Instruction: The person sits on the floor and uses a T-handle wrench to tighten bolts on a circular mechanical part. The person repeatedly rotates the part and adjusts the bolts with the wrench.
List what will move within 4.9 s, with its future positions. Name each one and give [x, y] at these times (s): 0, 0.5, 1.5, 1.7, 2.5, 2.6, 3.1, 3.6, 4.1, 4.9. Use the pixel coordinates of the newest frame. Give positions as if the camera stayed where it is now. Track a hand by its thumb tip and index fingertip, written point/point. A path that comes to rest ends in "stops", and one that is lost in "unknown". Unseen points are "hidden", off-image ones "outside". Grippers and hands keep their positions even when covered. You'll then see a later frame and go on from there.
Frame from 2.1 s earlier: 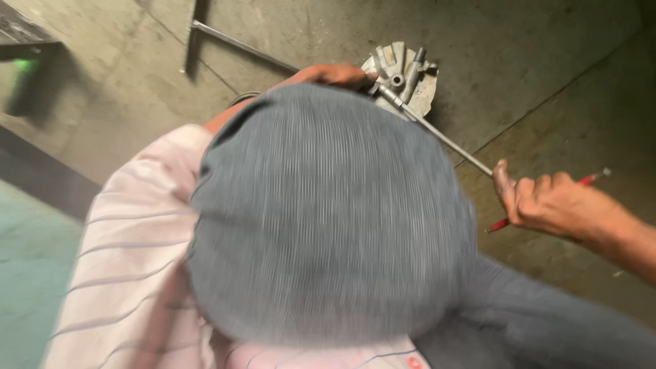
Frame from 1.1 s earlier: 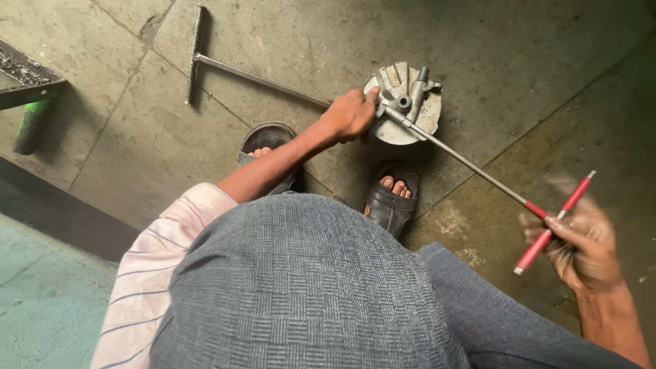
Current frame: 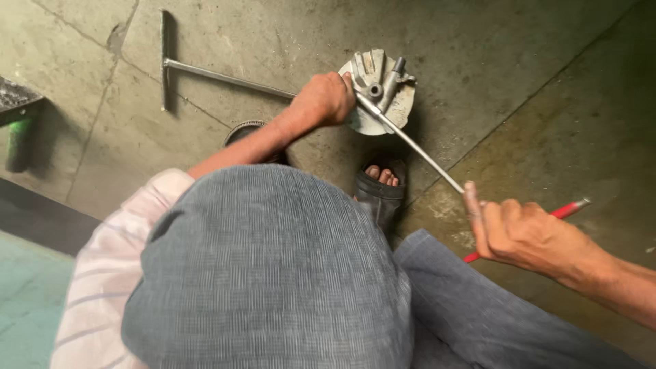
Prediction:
red T-handle wrench: [443, 174] [464, 156] [461, 158] [453, 160] [462, 148] [484, 147] [498, 132] stops
left hand: [353, 87]/[341, 90] [342, 85]/[336, 94] [344, 90]/[351, 55] [342, 88]/[349, 55] [343, 85]/[346, 53] [346, 90]/[350, 64] [348, 91]/[346, 68] [347, 104]/[355, 81] [345, 103]/[353, 85] [346, 105]/[348, 81]
right hand: [513, 204]/[478, 182] [520, 196]/[541, 173] [504, 195]/[495, 177] [502, 206]/[490, 182] [506, 191]/[502, 176] [500, 186]/[507, 169] [380, 121]/[381, 109] [363, 112]/[366, 103] [358, 115]/[364, 106] [447, 141]/[457, 135]

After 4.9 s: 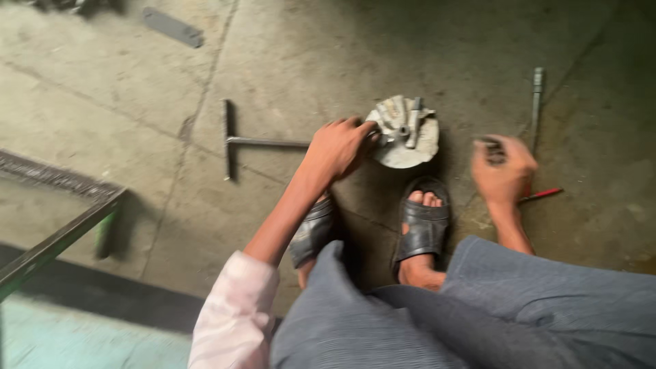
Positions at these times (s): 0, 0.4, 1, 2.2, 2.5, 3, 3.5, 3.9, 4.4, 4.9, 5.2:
round metal brake plate with lever: [403, 132] [405, 121] [411, 131] [411, 126] [408, 124] [412, 127] [408, 126] [411, 126] [412, 126] [419, 121] [414, 125]
red T-handle wrench: [535, 133] [540, 134] [531, 220] [485, 184] [490, 180] [504, 173] [488, 178] [489, 180] [491, 178] [537, 168] [521, 142]
left hand: [382, 145]/[379, 124] [389, 148]/[375, 120] [393, 147]/[380, 126] [394, 145]/[377, 119] [391, 142]/[374, 118] [383, 135]/[380, 123] [368, 135]/[373, 107] [374, 127]/[372, 117] [371, 138]/[376, 115] [383, 118]/[371, 120] [385, 138]/[378, 115]
right hand: [482, 153]/[491, 146] [531, 191]/[540, 191] [539, 245]/[518, 228] [502, 219]/[479, 208] [505, 221]/[490, 193] [533, 194]/[537, 177] [547, 218]/[542, 206] [547, 218]/[544, 202] [539, 207]/[537, 193] [572, 209]/[577, 190] [520, 187]/[521, 171]

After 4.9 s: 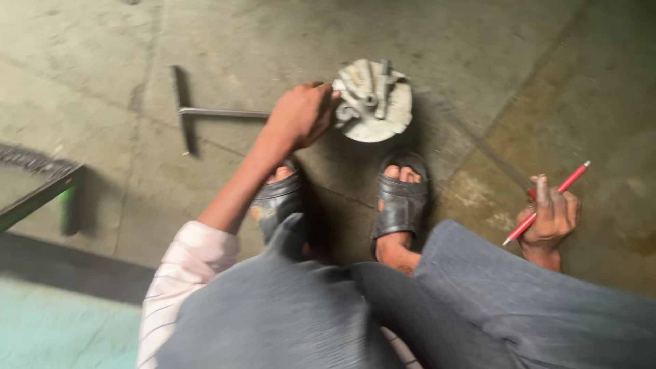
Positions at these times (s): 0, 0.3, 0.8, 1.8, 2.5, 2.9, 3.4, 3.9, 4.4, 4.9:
round metal brake plate with lever: [372, 100] [364, 106] [369, 102] [437, 88] [410, 189] [406, 162] [383, 82] [368, 91] [328, 102] [350, 100]
red T-handle wrench: [492, 154] [475, 126] [481, 118] stops
left hand: [333, 97]/[322, 99] [334, 119]/[327, 94] [350, 137]/[329, 110] [399, 146]/[387, 98] [370, 161]/[393, 139] [375, 169]/[380, 127] [335, 102]/[338, 98] [311, 108]/[323, 94] [298, 86]/[345, 100] [309, 97]/[347, 104]
right hand: [528, 195]/[534, 176] [476, 172]/[479, 155] [361, 129]/[396, 108] [407, 151]/[463, 95] [426, 184]/[442, 147] [409, 165]/[424, 134] [404, 116]/[411, 91] [397, 115]/[413, 91] [382, 133]/[387, 105] [377, 152]/[382, 134]

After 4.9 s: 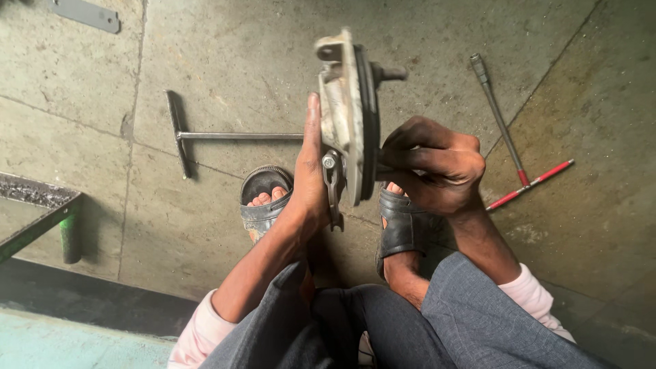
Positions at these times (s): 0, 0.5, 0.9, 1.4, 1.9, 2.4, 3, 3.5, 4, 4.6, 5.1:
round metal brake plate with lever: [351, 118] [325, 133] [333, 130] [346, 113] [356, 113] [399, 141] [404, 123] [400, 117] [410, 89] [387, 90] [388, 89]
left hand: [308, 115]/[352, 116] [326, 128]/[357, 144] [325, 129]/[355, 149] [306, 118]/[358, 148] [331, 125]/[378, 146] [381, 196]/[357, 118] [351, 203]/[347, 104] [354, 174]/[333, 94] [385, 185]/[299, 84] [372, 168]/[293, 98] [366, 158]/[304, 101]
right hand: [381, 176]/[384, 158] [363, 195]/[379, 177] [367, 174]/[389, 178] [381, 154]/[385, 162] [378, 170]/[397, 161] [395, 171]/[392, 171] [414, 181]/[410, 170] [413, 176]/[410, 157] [451, 189]/[413, 145] [388, 172]/[384, 141] [395, 159]/[397, 130]

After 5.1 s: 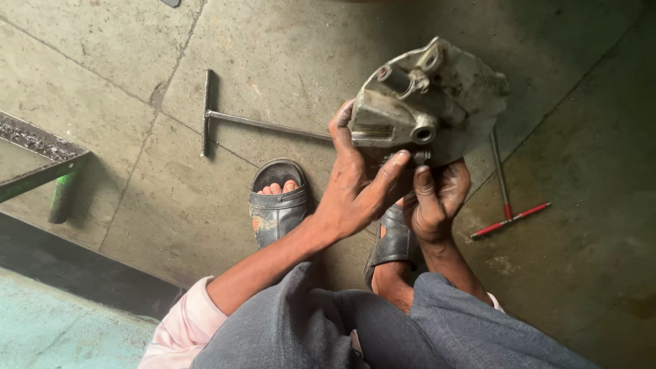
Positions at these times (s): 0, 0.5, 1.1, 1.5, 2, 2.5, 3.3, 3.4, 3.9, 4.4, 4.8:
round metal brake plate with lever: [428, 103] [426, 115] [412, 128] [400, 115] [387, 125] [382, 129] [379, 129] [382, 128] [373, 136] [388, 129] [414, 77]
red T-handle wrench: [498, 166] [498, 166] [498, 166] [498, 166] [498, 166] [498, 166] [498, 166] [498, 166] [498, 166] [495, 161] [472, 187]
plain steel T-handle wrench: [270, 125] [270, 125] [270, 125] [270, 125] [270, 125] [270, 125] [270, 125] [270, 125] [270, 125] [270, 125] [253, 113]
left hand: [403, 159]/[354, 100] [406, 172]/[383, 110] [401, 182]/[386, 129] [393, 175]/[364, 120] [389, 166]/[372, 112] [369, 173]/[351, 126] [353, 178]/[367, 158] [354, 177]/[366, 158] [348, 169]/[350, 155] [388, 173]/[365, 136] [369, 108]/[395, 58]
right hand: [422, 166]/[423, 143] [425, 173]/[482, 126] [420, 197]/[438, 156] [434, 172]/[442, 145] [408, 155]/[408, 144] [396, 158]/[395, 147] [388, 160]/[385, 153] [388, 160]/[386, 153] [443, 163]/[447, 155] [505, 200]/[507, 202] [451, 223]/[463, 220]

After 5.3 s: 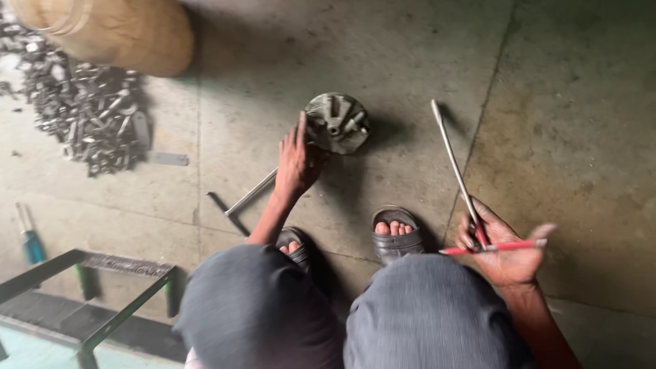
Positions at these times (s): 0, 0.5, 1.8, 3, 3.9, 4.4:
round metal brake plate with lever: [336, 123] [338, 116] [364, 112] [364, 114] [370, 118] [367, 112]
red T-handle wrench: [458, 176] [400, 183] [418, 164] [433, 161] [435, 163] [432, 153]
left hand: [322, 148]/[297, 108] [318, 129]/[309, 94] [326, 124]/[324, 100] [338, 115]/[341, 109] [344, 111]/[348, 111] [342, 104]/[345, 111]
right hand: [536, 232]/[465, 205] [459, 215]/[451, 202] [461, 194]/[456, 181] [477, 189]/[465, 167] [500, 180]/[506, 160] [514, 187]/[521, 155]

